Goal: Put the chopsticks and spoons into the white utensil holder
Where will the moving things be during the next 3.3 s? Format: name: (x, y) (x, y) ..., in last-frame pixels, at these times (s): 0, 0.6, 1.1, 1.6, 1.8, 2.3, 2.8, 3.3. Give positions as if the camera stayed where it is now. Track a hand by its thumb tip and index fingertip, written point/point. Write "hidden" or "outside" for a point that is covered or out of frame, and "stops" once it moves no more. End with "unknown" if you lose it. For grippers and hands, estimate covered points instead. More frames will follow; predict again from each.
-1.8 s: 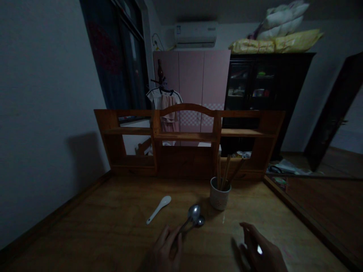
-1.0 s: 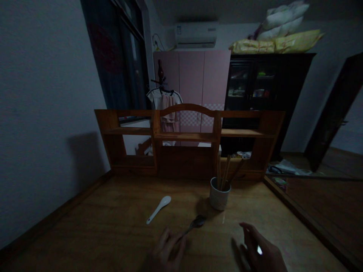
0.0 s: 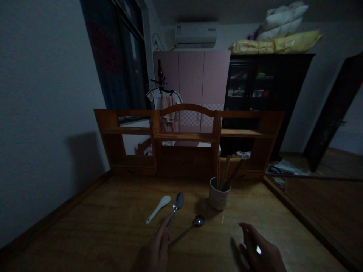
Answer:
oval metal spoon: (176, 208) (186, 212) (187, 214) (182, 211) (181, 211) (183, 212) (212, 228) (210, 223)
left hand: (167, 228)/(173, 217) (171, 230)/(174, 226) (171, 229)/(173, 229) (168, 231)/(175, 223) (167, 229)/(174, 224) (171, 230)/(177, 225) (197, 244)/(207, 236) (195, 243)/(197, 239)
right hand: (243, 241)/(241, 227) (245, 242)/(241, 227) (245, 241)/(241, 227) (245, 242)/(241, 228) (246, 241)/(241, 228) (243, 241)/(241, 227) (231, 226)/(225, 215) (232, 207)/(227, 206)

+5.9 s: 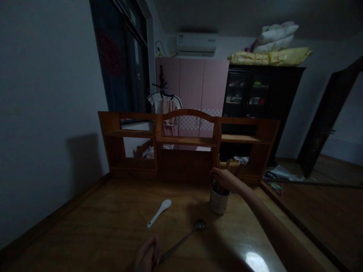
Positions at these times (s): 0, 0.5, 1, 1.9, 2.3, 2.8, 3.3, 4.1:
long-handled round metal spoon: (184, 240) (184, 240) (182, 241) (248, 169) (236, 182) (229, 189) (226, 190) (231, 189)
left hand: (159, 241)/(157, 253) (161, 236)/(159, 235) (159, 232)/(158, 234) (161, 233)/(161, 237) (161, 232)/(160, 236) (162, 232)/(160, 235) (162, 231)/(160, 236) (165, 233)/(165, 239)
right hand: (215, 174)/(211, 174) (215, 176)/(209, 173) (205, 228)/(196, 226) (270, 162)/(272, 161) (250, 172)/(252, 174) (236, 180)/(233, 181) (230, 186)/(233, 190) (239, 185)/(238, 186)

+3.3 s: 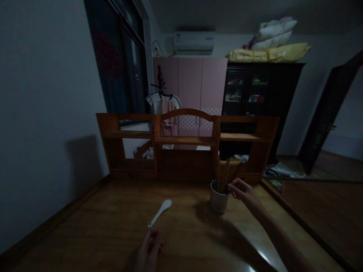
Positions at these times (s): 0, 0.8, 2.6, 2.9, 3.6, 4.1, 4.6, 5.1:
white ceramic spoon: (161, 212) (161, 212) (169, 202) (175, 218) (186, 219) (183, 222) (182, 222) (180, 225)
left hand: (162, 231)/(161, 236) (165, 234)/(165, 239) (171, 217)/(170, 219) (178, 232)/(177, 230) (186, 248)/(187, 232) (185, 247)/(185, 233) stops
right hand: (229, 185)/(233, 189) (238, 184)/(238, 185) (257, 223)/(258, 234) (255, 224)/(258, 234) (253, 224)/(257, 236) stops

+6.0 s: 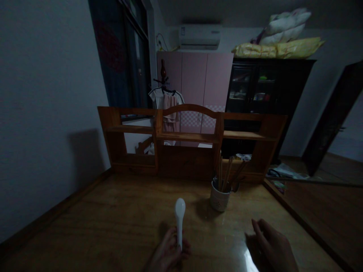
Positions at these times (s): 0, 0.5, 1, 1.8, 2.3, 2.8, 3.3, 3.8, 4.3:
white ceramic spoon: (180, 218) (180, 217) (179, 218) (191, 229) (239, 171) (223, 179) (220, 184) (220, 186) (222, 178)
right hand: (253, 226)/(256, 236) (255, 226)/(257, 236) (254, 228)/(256, 236) (197, 226)/(195, 215) (247, 166)/(246, 166) (223, 175)/(228, 176) (222, 184)/(223, 180) (225, 189)/(219, 184) (224, 172)/(221, 170)

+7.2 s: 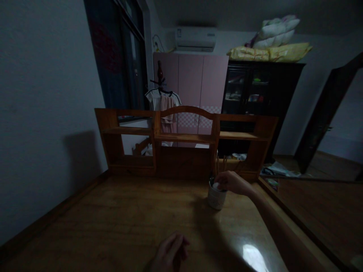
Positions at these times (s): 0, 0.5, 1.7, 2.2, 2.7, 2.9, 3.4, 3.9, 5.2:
oval metal spoon: (211, 180) (211, 180) (211, 180) (211, 180) (211, 180) (213, 181) (212, 180) (211, 181) (183, 192)
long-handled round metal spoon: (230, 185) (230, 185) (230, 185) (230, 185) (230, 185) (229, 186) (229, 186) (229, 187) (202, 187)
white ceramic spoon: (216, 186) (216, 186) (216, 187) (216, 187) (216, 187) (216, 187) (215, 187) (215, 188) (191, 204)
white utensil holder: (216, 196) (216, 196) (216, 196) (216, 196) (218, 196) (218, 196) (217, 194) (217, 195) (198, 216)

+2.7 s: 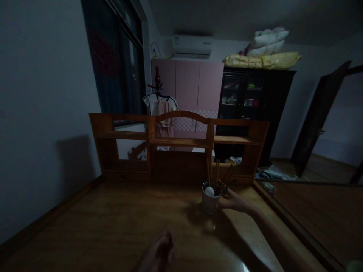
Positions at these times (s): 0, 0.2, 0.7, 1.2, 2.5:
oval metal spoon: (205, 186) (205, 186) (205, 185) (204, 185) (175, 198)
long-handled round metal spoon: (223, 189) (222, 190) (222, 190) (223, 191) (194, 192)
white ceramic spoon: (209, 192) (209, 191) (209, 191) (209, 192) (182, 210)
white utensil holder: (210, 201) (210, 201) (210, 199) (210, 200) (189, 222)
left hand: (170, 238)/(170, 242) (169, 203)/(170, 208) (174, 188)/(175, 188) (177, 193)/(175, 195) unknown
right hand: (219, 207)/(217, 178) (215, 205)/(212, 179) (212, 212)/(208, 200) (209, 211)/(206, 202) (191, 241)/(184, 210)

